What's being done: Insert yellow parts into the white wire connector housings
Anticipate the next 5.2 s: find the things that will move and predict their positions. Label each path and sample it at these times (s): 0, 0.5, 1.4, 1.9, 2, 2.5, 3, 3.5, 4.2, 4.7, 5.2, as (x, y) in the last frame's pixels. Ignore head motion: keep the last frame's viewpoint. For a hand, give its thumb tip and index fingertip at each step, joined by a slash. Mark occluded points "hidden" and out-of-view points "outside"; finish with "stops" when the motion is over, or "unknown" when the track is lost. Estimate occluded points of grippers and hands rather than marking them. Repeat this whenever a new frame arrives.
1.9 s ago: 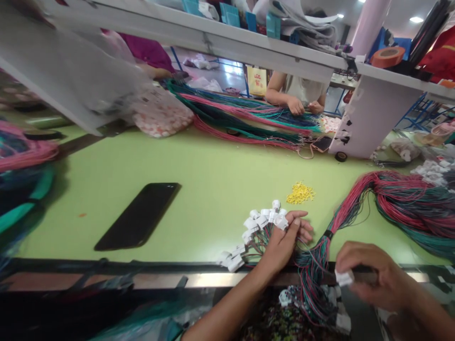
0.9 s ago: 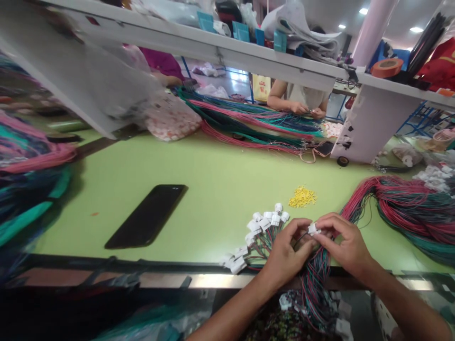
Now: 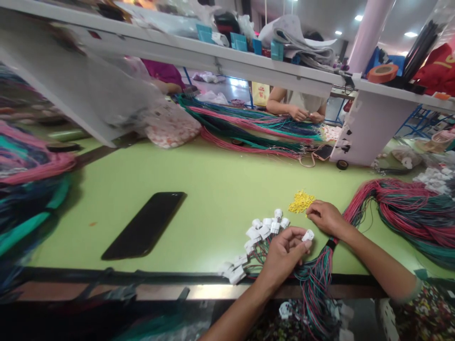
bunch of wires with white connectors: (260, 237) (260, 237) (260, 237) (260, 237) (260, 237) (260, 237) (260, 237) (261, 240) (266, 238) (274, 231) (273, 231)
white connector housing: (308, 237) (307, 235) (303, 235) (304, 236) (304, 236) (316, 247) hidden hidden hidden hidden hidden
left hand: (311, 242)/(308, 238) (308, 241)/(306, 235) (302, 240)/(304, 232) (304, 241)/(306, 234) (304, 242)/(306, 235) (313, 255)/(317, 243) (314, 271)/(327, 254) (247, 289)/(259, 283) (286, 269)/(291, 247) (288, 228)/(297, 232) (288, 221)/(297, 240)
right hand: (310, 215)/(307, 218) (308, 218)/(306, 221) (313, 235)/(305, 238) (310, 234)/(308, 236) (309, 234)/(309, 236) (314, 249)/(313, 239) (358, 331)/(356, 328) (293, 271)/(297, 268) (301, 276)/(309, 274) (297, 276)/(300, 278) (296, 276)/(299, 278)

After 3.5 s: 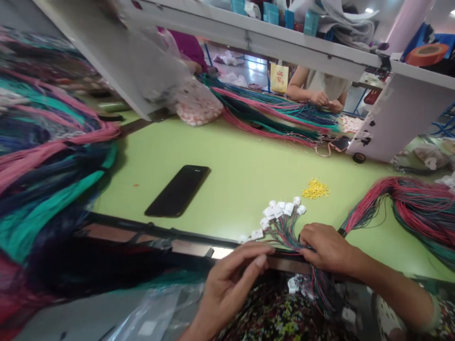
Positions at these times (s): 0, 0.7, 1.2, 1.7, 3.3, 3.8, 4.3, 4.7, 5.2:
bunch of wires with white connectors: (276, 218) (284, 215) (290, 212) (289, 212) hidden (286, 212) (285, 211) (285, 211) (280, 211)
white connector housing: hidden hidden hidden hidden (319, 216) (311, 218) (310, 217) (310, 217) (306, 212)
left hand: (263, 258)/(274, 254) (300, 246)/(304, 229) (302, 211)/(310, 216) (303, 204)/(310, 223) unknown
right hand: (301, 251)/(306, 249) (311, 256)/(319, 255) (306, 256)/(308, 258) (305, 256)/(307, 258) (321, 220)/(320, 213) (328, 213)/(321, 209) (327, 199)/(324, 200) (329, 203)/(327, 202) (319, 214)/(318, 213)

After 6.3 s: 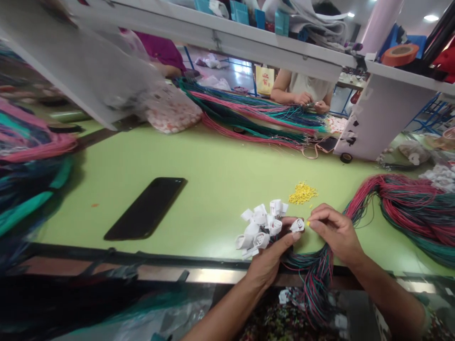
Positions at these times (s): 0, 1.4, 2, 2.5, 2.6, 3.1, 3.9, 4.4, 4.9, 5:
bunch of wires with white connectors: (262, 227) hidden (265, 222) (271, 233) (263, 232) (265, 230) (262, 226) (261, 226) (258, 240) (258, 241)
white connector housing: (298, 225) (302, 226) (303, 320) hidden hidden hidden hidden hidden hidden hidden
white connector housing: hidden hidden hidden (297, 226) (303, 223) (302, 237) (296, 229) (295, 226) (296, 230) (297, 230)
right hand: (309, 227)/(307, 228) (304, 231)/(306, 223) outside (298, 227)/(300, 220) (303, 228)/(304, 225) (306, 243)/(305, 241) (313, 210)/(311, 210) (311, 208)/(310, 211) (307, 232)/(299, 232) (306, 234)/(299, 234)

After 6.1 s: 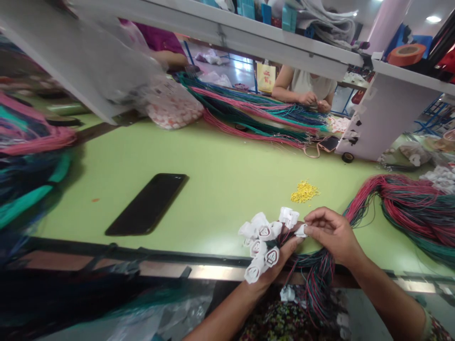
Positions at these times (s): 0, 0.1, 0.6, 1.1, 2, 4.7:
bunch of wires with white connectors: (263, 242) (263, 242) (261, 220) (267, 233) (263, 227) (265, 233)
white connector housing: (301, 231) (301, 231) (302, 316) hidden hidden hidden
white connector housing: hidden hidden hidden (299, 216) (295, 219) (301, 225)
left hand: (301, 234)/(302, 228) (301, 235)/(302, 228) (286, 211)/(297, 213) (299, 223)/(300, 242) (296, 220)/(295, 217) (299, 230)/(297, 219)
right hand: (304, 230)/(306, 224) (304, 231)/(304, 227) (304, 304)/(301, 301) (303, 219)/(301, 207) (312, 208)/(310, 208) (301, 230)/(302, 219)

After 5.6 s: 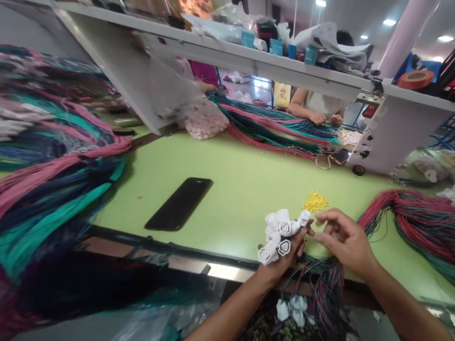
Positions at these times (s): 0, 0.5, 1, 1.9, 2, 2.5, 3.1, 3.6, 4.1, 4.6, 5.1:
bunch of wires with white connectors: (278, 235) (274, 233) (273, 224) (274, 234) (274, 237) (275, 241) (275, 244) (277, 237) (274, 237) (277, 245) (274, 237)
white connector housing: (305, 219) (307, 229) (300, 217) (305, 225) (305, 228) (306, 230) (308, 232) (310, 229) (307, 327) hidden hidden
white connector housing: hidden hidden hidden hidden hidden hidden hidden hidden hidden (309, 232) (308, 241)
left hand: (308, 227)/(313, 235) (310, 231)/(309, 221) (302, 219)/(300, 219) (307, 229)/(306, 223) (307, 232)/(306, 224) (307, 235)/(306, 226) (311, 237)/(313, 229) (311, 235)/(311, 227) (304, 227)/(310, 224) (314, 250)/(312, 238) (309, 248)/(308, 241)
right hand: (311, 246)/(310, 232) (314, 229)/(308, 224) (325, 214)/(321, 214) (319, 223)/(313, 224) (319, 228)/(312, 229) (318, 232)/(308, 231) (312, 232)/(312, 226) (312, 233)/(311, 225) (303, 329)/(307, 336) (310, 238)/(309, 230) (320, 224)/(317, 223)

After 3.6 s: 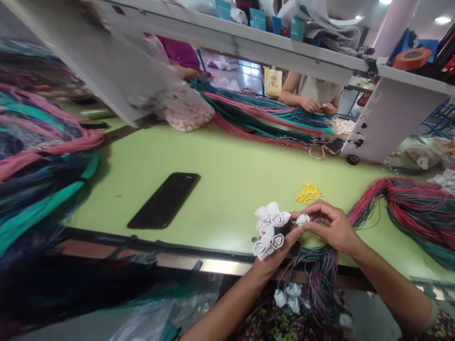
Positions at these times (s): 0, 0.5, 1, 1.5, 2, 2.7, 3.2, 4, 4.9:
bunch of wires with white connectors: (269, 229) (266, 229) (270, 237) (266, 229) (264, 227) (264, 223) (264, 221) (263, 227) (265, 234)
white connector housing: (303, 220) (302, 312) hidden hidden hidden hidden hidden hidden hidden
white connector housing: hidden hidden (302, 222) (301, 232) (299, 227) (297, 221) (296, 221) (298, 223) (298, 226)
left hand: (304, 225)/(304, 217) (296, 218)/(303, 215) (307, 240)/(305, 228) (303, 238)/(301, 231) (302, 232)/(299, 226) (300, 224)/(298, 220) (300, 222)/(298, 220) (300, 228)/(296, 220) (300, 230)/(300, 222)
right hand: (305, 224)/(304, 215) (298, 314)/(302, 320) (303, 228)/(302, 221) (314, 213)/(311, 213) (307, 205)/(307, 207) (306, 218)/(304, 224) (306, 223)/(299, 228) (307, 222)/(300, 222) (304, 224)/(304, 222)

